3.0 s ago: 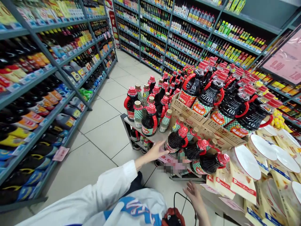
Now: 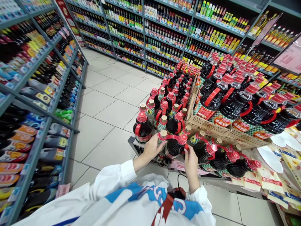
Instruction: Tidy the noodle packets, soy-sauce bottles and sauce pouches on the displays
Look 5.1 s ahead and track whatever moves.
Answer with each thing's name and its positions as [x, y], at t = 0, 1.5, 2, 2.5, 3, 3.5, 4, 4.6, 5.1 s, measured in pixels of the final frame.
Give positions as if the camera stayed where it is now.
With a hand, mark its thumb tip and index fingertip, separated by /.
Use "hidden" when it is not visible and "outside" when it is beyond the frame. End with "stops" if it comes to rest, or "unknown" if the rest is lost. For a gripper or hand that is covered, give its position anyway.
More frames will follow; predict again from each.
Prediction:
soy-sauce jug with small bottle attached: [174, 145] [181, 148] stops
left hand: [165, 141]/[162, 135] [173, 143]/[172, 135] [171, 144]/[175, 134] [173, 143]/[174, 132] [172, 142]/[173, 135] [173, 144]/[172, 134] [157, 155]/[156, 147] [127, 140]/[129, 134] [104, 121]/[109, 120]
right hand: [186, 149]/[185, 147] [173, 156]/[178, 157] unknown

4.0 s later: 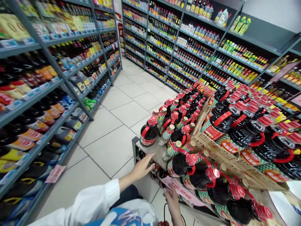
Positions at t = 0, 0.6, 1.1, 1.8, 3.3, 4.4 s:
left hand: [154, 162]/[157, 153] [132, 139]/[136, 134] [119, 116]/[123, 116] [146, 124]/[155, 119] [157, 119]/[159, 120] [156, 115]/[165, 115]
right hand: [166, 187]/[167, 183] [150, 156]/[155, 153] [141, 126]/[155, 127] [147, 132]/[156, 131] [142, 136]/[150, 142] [143, 138]/[154, 140]

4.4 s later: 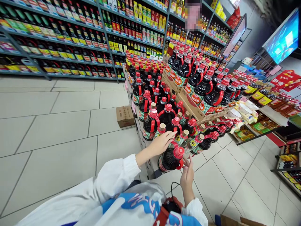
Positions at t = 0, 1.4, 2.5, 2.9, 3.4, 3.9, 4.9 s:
soy-sauce jug with small bottle attached: [174, 127] [173, 127] [173, 126] [174, 128] [174, 129] [164, 113] [164, 113]
left hand: [172, 140]/[178, 131] [177, 126]/[176, 120] [177, 125]/[177, 121] [177, 125]/[177, 121] [164, 106]/[168, 105] [148, 114]/[151, 109] [156, 118]/[157, 117]
right hand: [186, 165]/[190, 154] [179, 135]/[183, 136] [184, 131]/[189, 133] [183, 133]/[187, 135] [179, 134]/[183, 136] [187, 157]/[190, 154] [162, 154]/[182, 164]

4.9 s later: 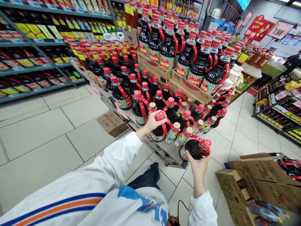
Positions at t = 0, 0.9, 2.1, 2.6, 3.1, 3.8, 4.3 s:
soy-sauce jug with small bottle attached: [159, 128] [159, 129] [155, 137] [161, 139] [163, 141] [172, 139] [169, 141]
left hand: [168, 119]/[165, 117] [158, 128]/[163, 117] [155, 131]/[159, 118] [157, 139]/[164, 123] [159, 132]/[164, 123] [167, 133]/[167, 124] [166, 133]/[168, 123]
right hand: [188, 150]/[208, 149] [165, 131]/[177, 130] [147, 148]/[159, 131] [148, 142]/[163, 128] [152, 142]/[168, 131] [157, 133]/[176, 139] unknown

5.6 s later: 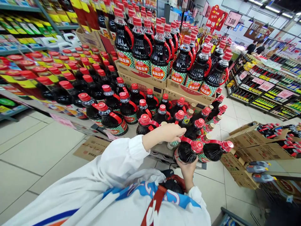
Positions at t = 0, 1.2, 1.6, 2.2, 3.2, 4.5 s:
soy-sauce jug with small bottle attached: [187, 152] [182, 148] [180, 146] stops
soy-sauce jug with small bottle attached: [145, 126] [145, 126] [145, 131] [146, 130] [145, 129] [142, 131]
left hand: [179, 140]/[180, 136] [173, 140]/[181, 130] [149, 119]/[145, 110] [152, 122]/[149, 116] [146, 126]/[149, 119] [141, 131]/[143, 122]

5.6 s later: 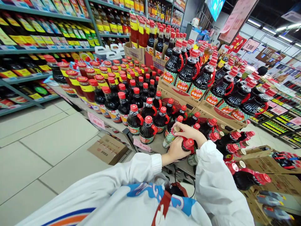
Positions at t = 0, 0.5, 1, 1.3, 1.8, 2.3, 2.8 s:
left hand: [189, 149]/[186, 140] [173, 144]/[175, 137] [175, 140]/[176, 129] [175, 141]/[174, 131] [178, 144]/[178, 133] [178, 145]/[178, 135] [173, 149]/[173, 139]
right hand: [174, 134]/[172, 130] [206, 148]/[207, 143] [178, 148]/[192, 143] [182, 146]/[194, 142] [185, 148]/[199, 145] [189, 159]/[200, 157] [179, 160]/[182, 165]

